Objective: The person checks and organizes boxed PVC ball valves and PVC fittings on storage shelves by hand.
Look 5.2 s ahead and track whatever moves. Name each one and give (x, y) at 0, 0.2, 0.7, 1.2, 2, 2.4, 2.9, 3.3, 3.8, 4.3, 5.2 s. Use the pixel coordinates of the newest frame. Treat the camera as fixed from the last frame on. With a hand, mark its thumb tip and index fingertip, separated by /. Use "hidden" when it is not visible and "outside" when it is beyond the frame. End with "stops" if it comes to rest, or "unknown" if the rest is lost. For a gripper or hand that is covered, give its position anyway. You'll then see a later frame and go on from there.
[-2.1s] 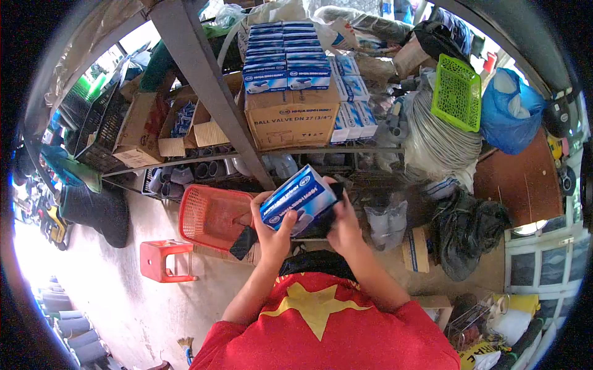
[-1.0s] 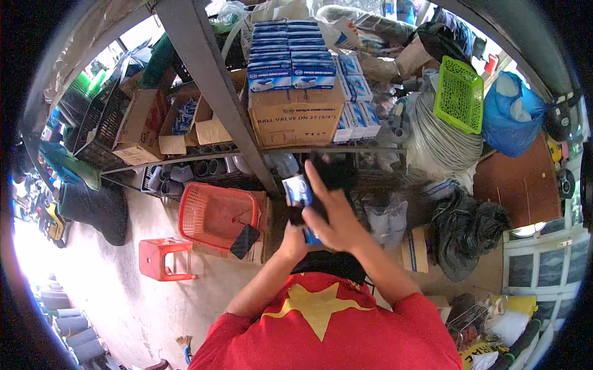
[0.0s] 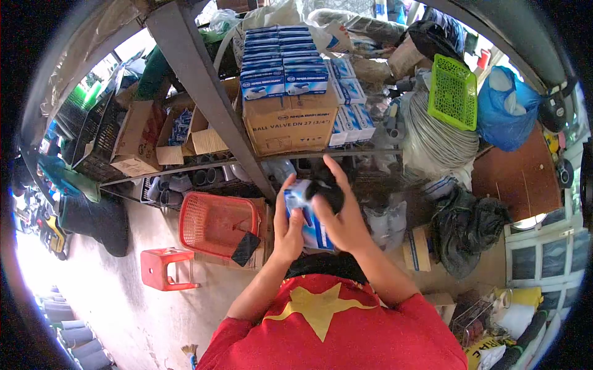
small blue and white valve box: (309, 215) (296, 198) (317, 196) (308, 197) (308, 191) (302, 183) (306, 196) (321, 201) (313, 206) (304, 210) (306, 234)
black cloth: (325, 192) (314, 212) (356, 192) (341, 196) (335, 209) (326, 209) (333, 206) (352, 209) (350, 199) (350, 226) (332, 221)
left hand: (296, 207)/(290, 177) (276, 195)/(277, 173) (313, 215)/(283, 190) (320, 220)/(293, 202) (303, 219)/(294, 198) (285, 206)/(297, 195) (310, 227)/(304, 194) (330, 237)/(317, 202) (311, 218)/(287, 201) (314, 225)/(282, 201) (311, 246)/(305, 217)
right hand: (317, 197)/(330, 159) (311, 227)/(324, 182) (337, 196)/(347, 167) (331, 196)/(339, 172) (305, 237)/(314, 201) (299, 252)/(297, 221) (319, 223)/(345, 183) (335, 213)/(344, 177) (342, 215)/(350, 182) (345, 214)/(347, 211) (315, 249)/(310, 214)

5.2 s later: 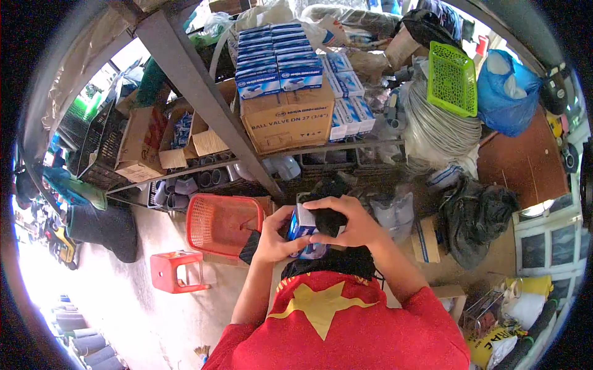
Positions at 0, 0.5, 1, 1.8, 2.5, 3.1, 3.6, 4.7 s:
small blue and white valve box: (305, 228) (306, 227) (307, 217) (322, 212) (330, 212) (328, 211) (325, 211) (327, 204)
black cloth: (329, 213) (338, 218) (336, 214) (348, 221) (357, 219) (356, 218) (353, 218) (356, 214)
left hand: (311, 239)/(304, 211) (313, 243)/(304, 212) (295, 208)/(295, 196) (303, 222)/(299, 180) (294, 211)/(297, 184) (312, 217)/(306, 185) (311, 218)/(305, 186) (303, 218)/(308, 207)
right hand: (313, 242)/(306, 206) (318, 240)/(322, 209) (310, 241)/(336, 197) (329, 234)/(339, 197) (336, 227)/(341, 201) (339, 225)/(340, 205) (336, 224)/(340, 203) (346, 210)/(348, 206)

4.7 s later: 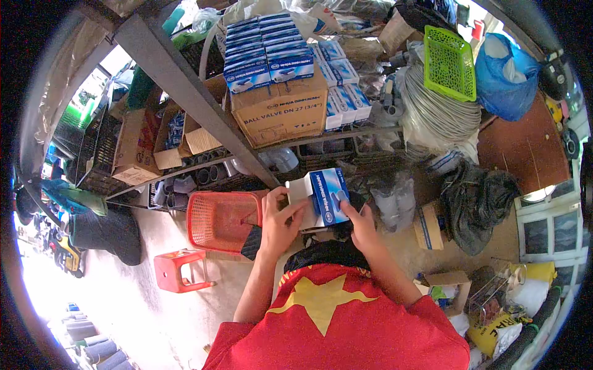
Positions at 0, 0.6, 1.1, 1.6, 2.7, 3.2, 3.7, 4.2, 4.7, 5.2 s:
small blue and white valve box: (323, 198) (322, 202) (311, 219) (304, 207) (360, 92) stops
black cloth: (355, 205) (353, 207) (346, 216) (323, 212) (369, 122) (368, 183) (344, 219) (348, 192) (342, 237) (342, 250)
gray PVC ball valve with blue handle: hidden hidden hidden hidden (302, 209) (315, 172) (313, 196) (302, 200) (310, 215) (321, 217)
left hand: (300, 212)/(304, 201) (303, 213)/(296, 190) (279, 195)/(283, 194) (292, 202)/(310, 193) (284, 206)/(297, 196) (297, 171)/(312, 159) (297, 197)/(305, 177) (307, 204)/(283, 165) (338, 231)/(300, 172) (337, 225)/(315, 185)
right hand: (344, 203)/(346, 197) (338, 210)/(338, 201) (331, 224)/(333, 209) (316, 222)/(319, 197) (373, 106)/(375, 104) (369, 187)/(373, 161) (345, 196)/(332, 189) (336, 210)/(336, 202) (322, 223)/(319, 205) (321, 218)/(323, 203)

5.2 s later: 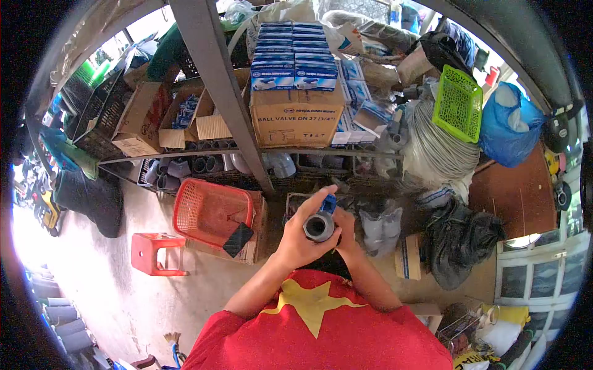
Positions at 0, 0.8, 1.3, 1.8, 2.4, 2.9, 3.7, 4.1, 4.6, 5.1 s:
black cloth: (332, 259) (331, 221) (343, 215) (361, 197) (325, 224) (349, 224) (360, 235) (363, 228) (379, 232) (405, 235)
gray PVC ball valve with blue handle: (320, 223) (310, 214) (304, 208) (292, 203) (304, 222) (306, 218) (319, 225) (323, 216) (343, 216) (378, 217)
left hand: (337, 232)/(326, 189) (317, 230)/(318, 184) (313, 222)/(302, 190) (302, 212)/(297, 191) (300, 232)/(305, 207) (305, 221)/(301, 201) (300, 215)/(293, 222) (309, 234)/(302, 200) (333, 219)/(326, 206) (366, 223)/(374, 200)
right hand: (317, 225)/(321, 211) (322, 253)/(323, 202) (334, 218)/(336, 200) (364, 200)/(370, 184) (311, 236)/(319, 175) (325, 234)/(334, 191) (334, 240)/(346, 212) (338, 232)/(351, 210) (353, 232)/(376, 209) (386, 232)/(402, 215)

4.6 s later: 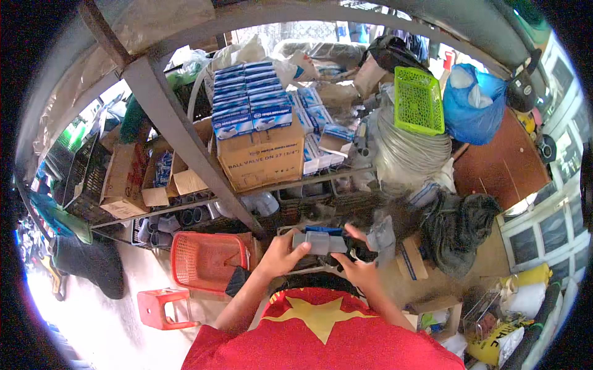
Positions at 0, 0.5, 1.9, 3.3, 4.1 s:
black cloth: (359, 248) (386, 244) (429, 243) (341, 243) hidden
gray PVC ball valve with blue handle: (321, 241) (355, 234) (414, 247) (321, 254) (297, 271)
left hand: (311, 246)/(304, 236) (344, 242)/(346, 220) (421, 256)/(408, 236) (331, 272)/(321, 246) (296, 266)/(287, 262)
right hand: (334, 254)/(349, 228) (366, 246)/(379, 226) (423, 253)/(427, 223) (323, 261)/(327, 232) (341, 141)/(345, 125)

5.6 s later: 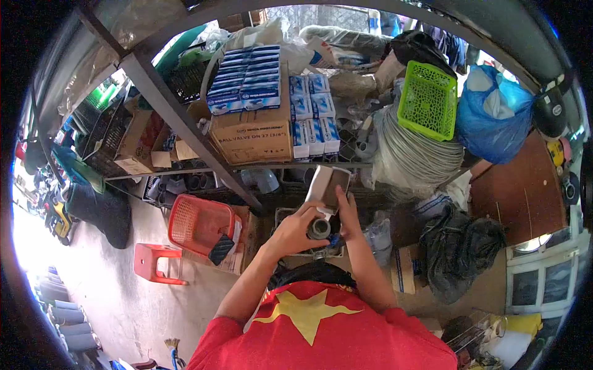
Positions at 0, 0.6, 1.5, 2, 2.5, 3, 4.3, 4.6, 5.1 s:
small blue and white valve box: (328, 189) (337, 190) (323, 187) (323, 190) (322, 207) (322, 202) (322, 207) (321, 205) (317, 205)
gray PVC ball valve with blue handle: (320, 228) (333, 240) (322, 204) (329, 199) (327, 209) (323, 203) hidden hidden hidden
left hand: (327, 243)/(323, 215) (338, 254)/(336, 226) (322, 199)/(311, 188) (330, 210)/(318, 189) (334, 222)/(322, 215) (324, 209)/(317, 207) (314, 223)/(314, 188) (317, 217)/(317, 185) (307, 208)/(299, 180)
right hand: (340, 186)/(344, 193) (337, 187)/(354, 191) (332, 196)/(342, 194) (344, 198)/(334, 198) (345, 200)/(329, 199) (341, 201)/(327, 201) (335, 200)/(321, 204) (331, 201)/(320, 205) (329, 201)/(319, 201)

